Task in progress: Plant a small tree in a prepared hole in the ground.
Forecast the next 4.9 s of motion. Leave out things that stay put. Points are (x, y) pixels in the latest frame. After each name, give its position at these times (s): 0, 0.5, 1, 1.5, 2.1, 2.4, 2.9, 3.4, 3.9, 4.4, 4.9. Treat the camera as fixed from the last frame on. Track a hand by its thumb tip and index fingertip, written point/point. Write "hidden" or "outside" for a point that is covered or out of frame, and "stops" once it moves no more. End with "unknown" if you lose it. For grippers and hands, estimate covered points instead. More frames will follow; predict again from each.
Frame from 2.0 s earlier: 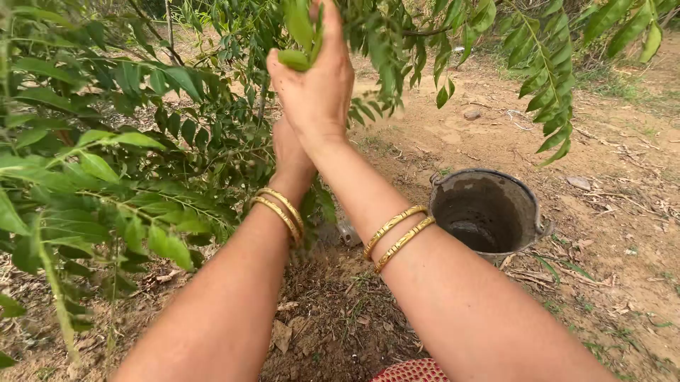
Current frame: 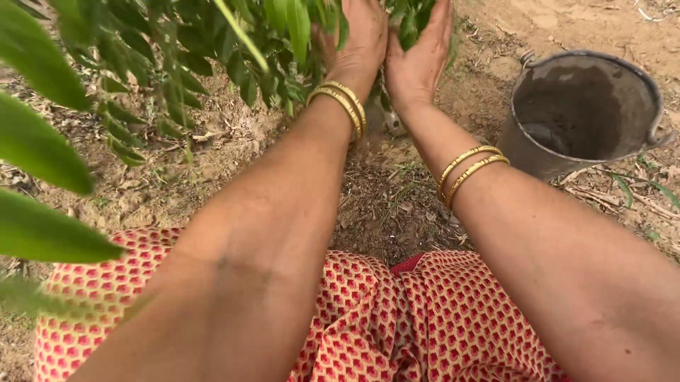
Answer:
left hand: outside (350, 7)/outside outside outside (328, 16)/(319, 26) (329, 14)/(315, 18) (316, 32)/(296, 28) (340, 84)/(315, 72) (362, 127)/(352, 126) (354, 140)/(345, 138) (341, 133)/(333, 132)
right hand: (393, 27)/outside (367, 31)/(418, 10) outside outside (323, 8)/(309, 16) (326, 20)/(316, 34) (329, 31)/(309, 43) (345, 159)/(345, 144) (372, 166)/(369, 157) (361, 184)/(359, 182) (357, 204)/(360, 198)

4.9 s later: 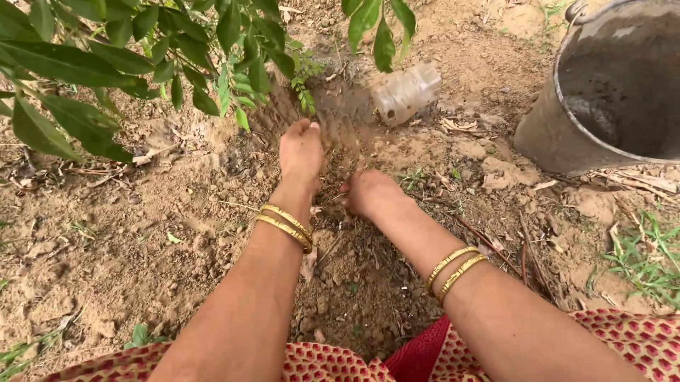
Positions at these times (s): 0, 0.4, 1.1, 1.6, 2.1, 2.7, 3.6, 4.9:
left hand: (314, 124)/(306, 121) (326, 156)/(310, 161) (327, 182)/(306, 173) (321, 184)/(300, 177) (319, 181)/(300, 169) (344, 179)/(301, 164) (322, 142)/(295, 125) (419, 146)/(391, 154)
right hand: (345, 205)/(347, 195) (352, 183)/(347, 174) (370, 169)/(371, 168) (298, 142)/(299, 139) (282, 145)/(282, 141) (388, 107)/(382, 103) (343, 150)/(355, 131) (410, 166)/(411, 159)

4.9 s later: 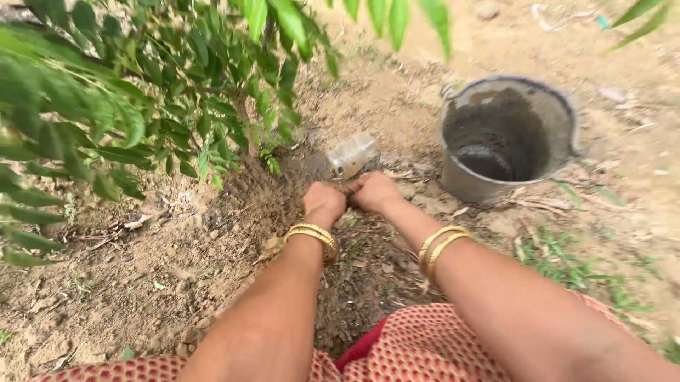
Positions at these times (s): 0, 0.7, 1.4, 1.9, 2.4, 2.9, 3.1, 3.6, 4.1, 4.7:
left hand: (356, 186)/(338, 194) (535, 202)/(519, 193) (560, 207)/(546, 204) (404, 188)/(394, 184) (329, 208)/(326, 213) (330, 208)/(325, 210) (333, 206)/(334, 201) (353, 207)/(358, 204) (363, 216)/(363, 189) (362, 231)/(356, 217)
right hand: (352, 201)/(353, 197) (533, 209)/(538, 208) (572, 225)/(582, 228) (415, 190)/(408, 181) (345, 218)/(338, 208) (351, 221)/(345, 209) (353, 218)/(352, 203) (365, 210)/(370, 205) (355, 192)/(359, 191) (361, 224)/(371, 222)

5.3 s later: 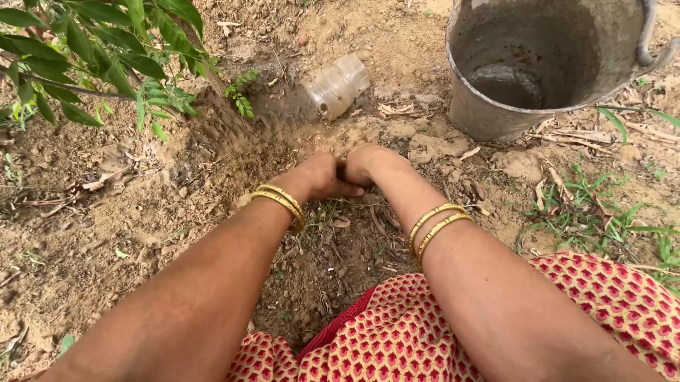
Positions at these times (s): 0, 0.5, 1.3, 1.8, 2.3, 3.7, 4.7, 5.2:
left hand: (359, 199)/(345, 182) (352, 218)/(340, 199) (351, 208)/(341, 197) (335, 175)/(334, 179) (300, 164)/(295, 169) (317, 234)/(319, 202) (232, 200)/(205, 190) (153, 225)/(129, 223)
right hand: (354, 181)/(362, 181) (349, 193)/(367, 185) (349, 195)/(357, 201) (343, 177)/(351, 172) (334, 204)/(318, 176) (316, 214)/(322, 203) (267, 221)/(250, 205) (163, 253)/(174, 252)

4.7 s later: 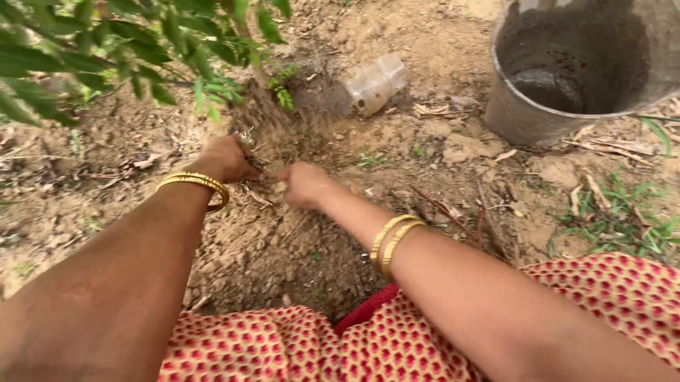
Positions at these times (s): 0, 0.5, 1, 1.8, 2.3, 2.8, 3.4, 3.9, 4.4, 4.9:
handful of soil and dry debris: hidden hidden hidden hidden hidden hidden (263, 200) (271, 185) (279, 172) (272, 167)
left hand: (261, 181)/(236, 170) (188, 199)/(167, 196) (213, 208)/(202, 214) (225, 181)/(228, 190) (250, 194)/(252, 197) (261, 191)/(256, 186) (254, 190)/(249, 199) (255, 182)/(261, 180) (267, 167)/(270, 164) (253, 155)/(254, 151)
right hand: (292, 201)/(277, 186) (197, 225)/(206, 225) (195, 228)/(195, 237) (255, 201)/(249, 193) (266, 215)/(276, 204) (276, 207)/(266, 189) (260, 220)/(257, 205) (273, 193)/(260, 165) (281, 182)/(285, 166) (256, 188)/(262, 151)

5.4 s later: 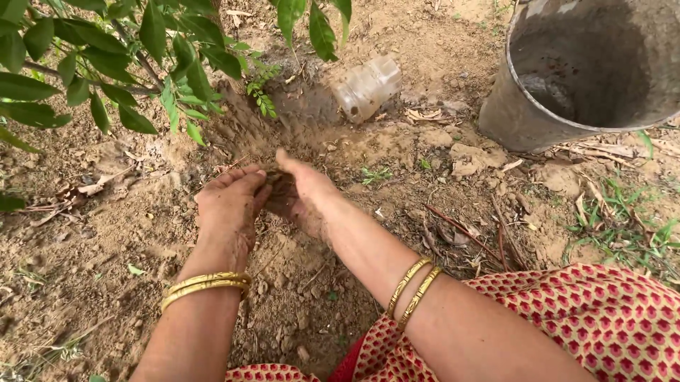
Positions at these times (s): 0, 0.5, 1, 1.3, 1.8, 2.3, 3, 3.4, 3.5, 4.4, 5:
dry brown leaf: (291, 196) (306, 165) (83, 291) stops
handful of soil and dry debris: (276, 189) hidden hidden hidden (271, 212) (266, 201) (271, 204) hidden hidden hidden hidden
left hand: (256, 172)/(257, 166) (243, 198)/(254, 198) (251, 210)/(257, 200) (252, 205)/(254, 195) (248, 190)/(264, 188) (244, 179)/(270, 178) (225, 174)/(243, 180) (223, 175)/(242, 184) (228, 175)/(246, 182) (251, 195)/(244, 203) (274, 210)/(273, 208)
right hand: (285, 156)/(284, 177) (310, 164)/(300, 158) (322, 194)/(304, 157) (320, 213)/(305, 195) (266, 189)/(258, 178) (264, 187)/(253, 180) (324, 210)/(301, 193) (310, 226)/(342, 198) (315, 224)/(348, 200) (293, 220)/(292, 187) (289, 199)/(278, 192)

